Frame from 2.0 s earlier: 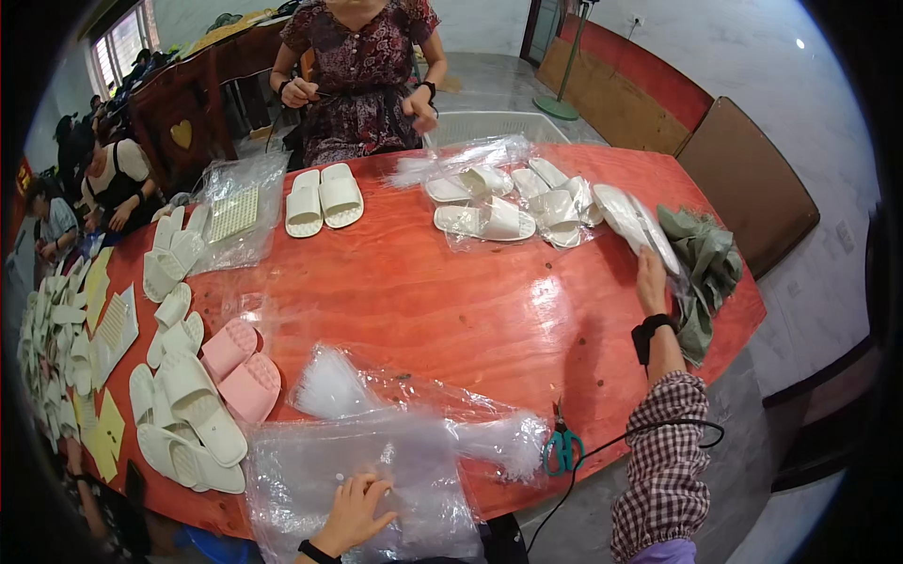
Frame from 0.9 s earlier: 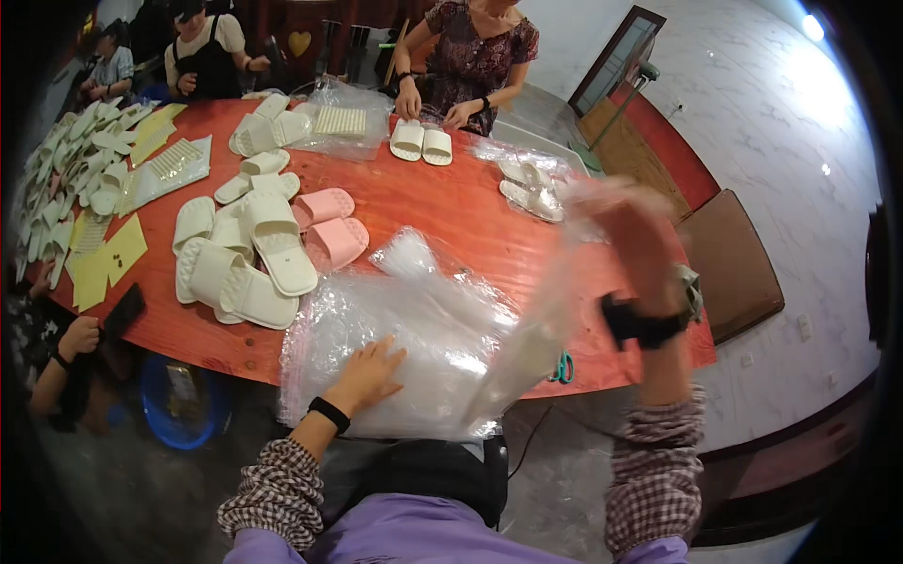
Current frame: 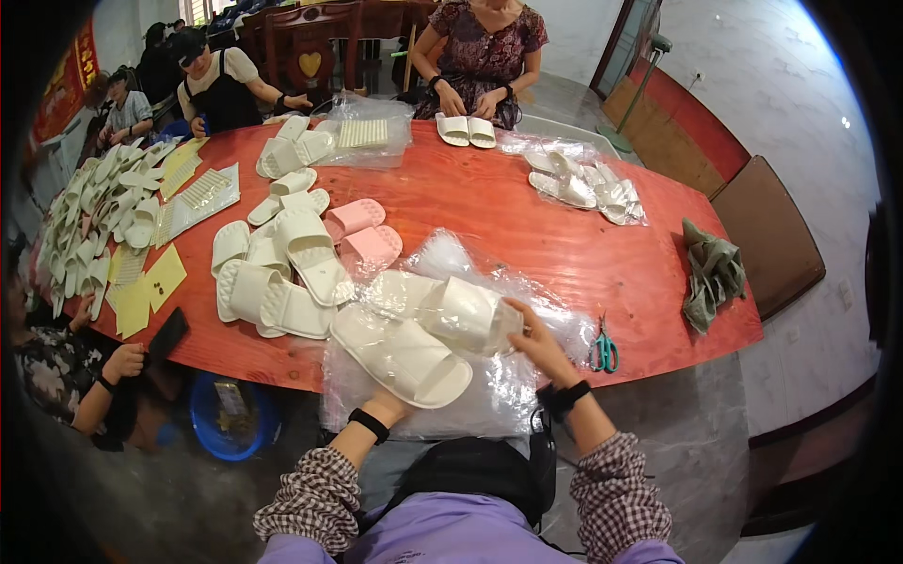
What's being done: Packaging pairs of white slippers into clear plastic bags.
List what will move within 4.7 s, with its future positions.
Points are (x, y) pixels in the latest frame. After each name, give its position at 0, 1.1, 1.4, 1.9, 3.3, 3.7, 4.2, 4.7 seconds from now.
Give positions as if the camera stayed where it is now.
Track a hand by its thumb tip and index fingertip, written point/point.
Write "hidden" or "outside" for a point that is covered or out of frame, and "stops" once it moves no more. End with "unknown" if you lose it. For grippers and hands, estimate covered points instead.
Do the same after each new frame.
white slipper: (402, 355) (419, 365) (413, 365) (423, 370) (445, 372) (445, 372) (443, 379) (430, 372)
clear plastic bag: (426, 331) (431, 339) (425, 341) (431, 344) (425, 334) (441, 343) (435, 340) (421, 340)
left hand: (434, 396)/(429, 376) (358, 386)/(337, 354) (347, 386)/(334, 358) (342, 409)/(326, 369) (335, 357)/(368, 336) (360, 365)/(391, 352) (426, 364)/(434, 358) (419, 353)/(429, 340)
right hand: (511, 334)/(508, 297) (514, 328)/(513, 291) (506, 327)/(510, 292) (504, 331)/(521, 291) (457, 351)/(481, 321) (476, 365)/(500, 330) (484, 374)/(506, 330) (500, 362)/(509, 325)

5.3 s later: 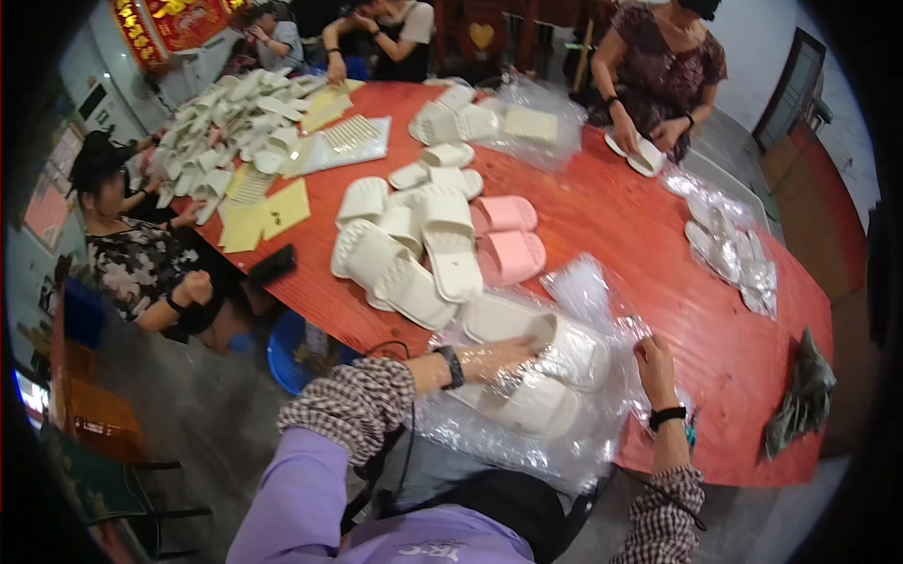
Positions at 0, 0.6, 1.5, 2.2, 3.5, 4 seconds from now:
white slipper: (539, 336) (534, 342) (522, 356) (515, 378) stops
white slipper: (519, 400) (514, 404) (602, 417) (559, 413) stops
clear plastic bag: (529, 372) (516, 373) (458, 340) (535, 379) stops
left hand: (521, 378)/(536, 369) (494, 377)/(519, 370) (544, 439)/(548, 418) (454, 436)/(481, 407) (386, 362)/(402, 349) (415, 374)/(431, 365)
right hand: (641, 353)/(641, 350) (562, 427)/(605, 378) (565, 427)/(589, 376) (566, 425)/(602, 373) (622, 562)/(582, 552) unknown

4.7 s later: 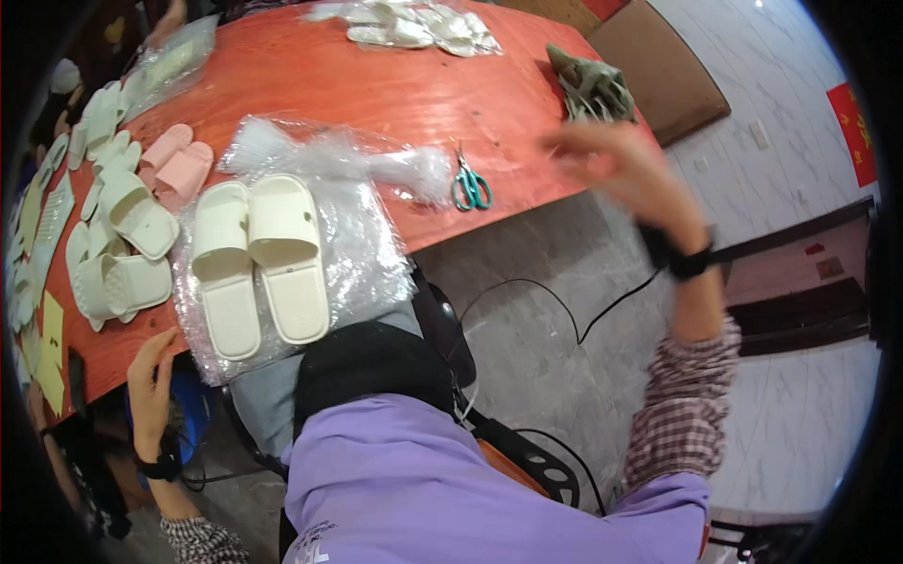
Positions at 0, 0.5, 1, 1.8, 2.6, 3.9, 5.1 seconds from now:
left hand: (167, 356)/(170, 335) (208, 353)/(211, 325) (218, 357)/(221, 332) (52, 372)/(52, 347) unknown
right hand: (570, 167)/(551, 143) (462, 193)/(457, 190) (456, 198)/(460, 196) (551, 154)/(546, 144) unknown

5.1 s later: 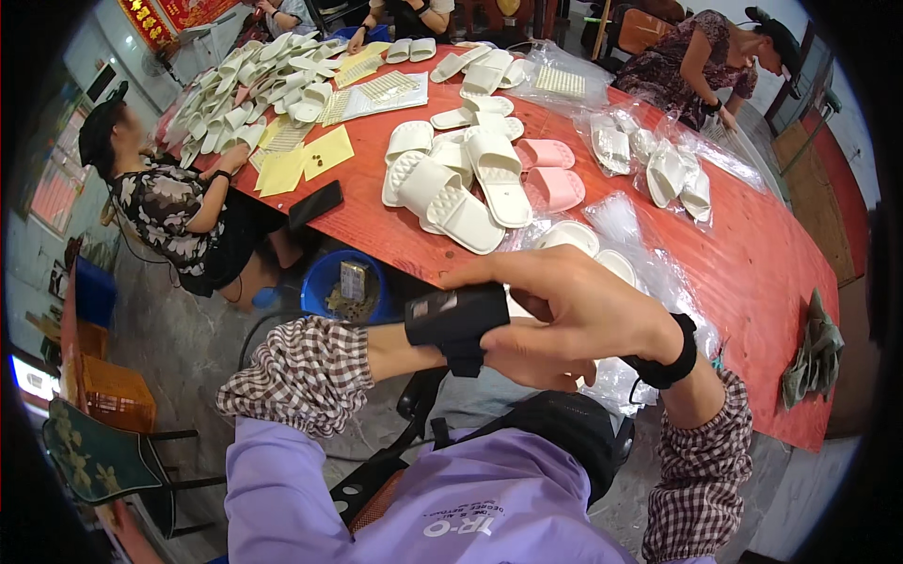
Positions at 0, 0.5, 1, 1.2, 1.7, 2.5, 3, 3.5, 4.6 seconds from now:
left hand: (596, 403)/(603, 403) (571, 417)/(587, 416) (642, 333)/(658, 331) (603, 180)/(618, 185) (576, 184)/(588, 192) (511, 171)/(537, 171) (541, 154)/(558, 132) (511, 162)/(501, 117) (625, 267)/(635, 113)
right hand: (496, 342)/(458, 281) (510, 323)/(461, 261) (566, 325)/(532, 319) (515, 336)/(468, 321) (494, 301)/(472, 300) (494, 265)/(492, 268) (533, 225)/(521, 231) (528, 211)/(521, 201) (640, 204)/(596, 175)

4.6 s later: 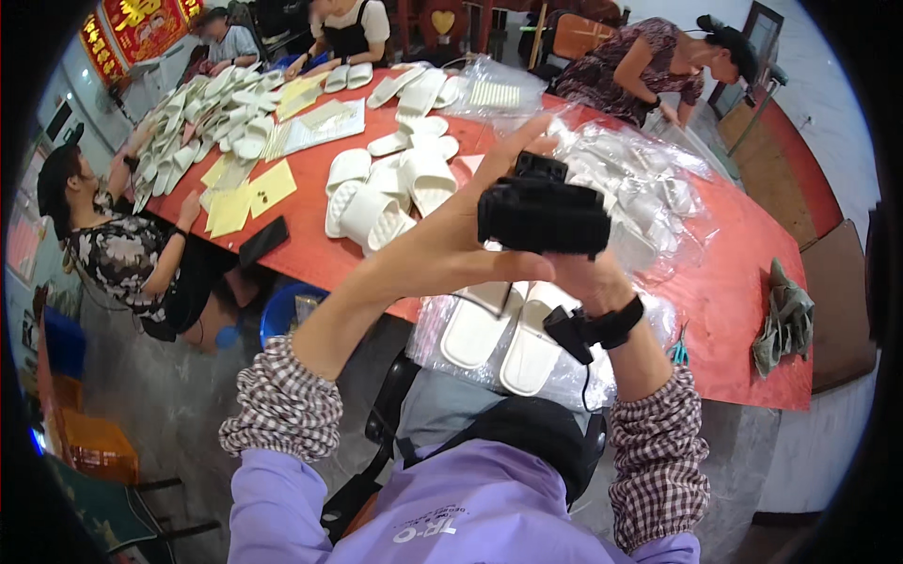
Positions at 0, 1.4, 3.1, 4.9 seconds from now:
left hand: (548, 282)/(548, 130) (489, 178)/(507, 154) (473, 60)/(437, 49) (208, 207)/(217, 196)
right hand: (562, 217)/(517, 193) (593, 162)/(545, 143) (467, 227)/(458, 238) (769, 358)/(767, 341)

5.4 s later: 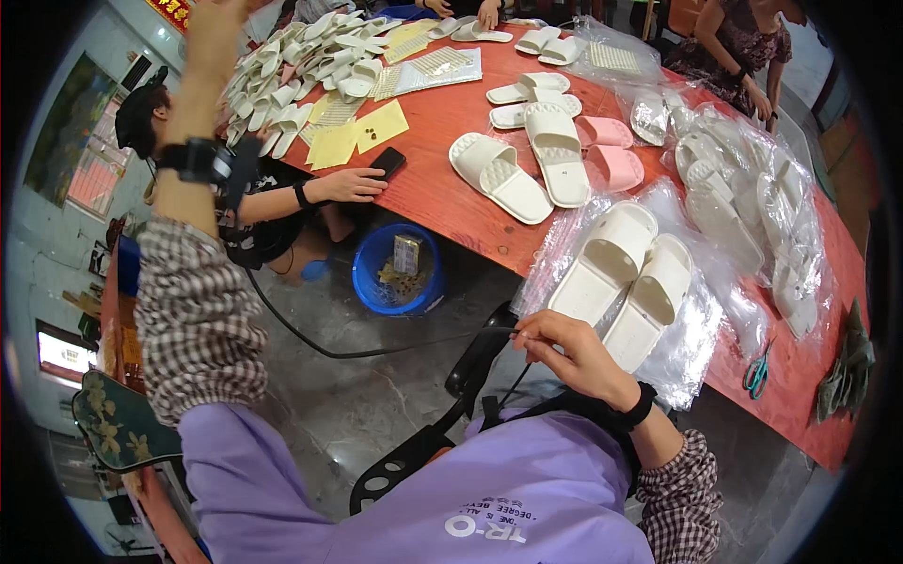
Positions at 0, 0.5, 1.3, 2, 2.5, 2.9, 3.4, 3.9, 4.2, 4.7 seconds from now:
right hand: (529, 345)/(521, 339) (432, 376)/(422, 375) unknown

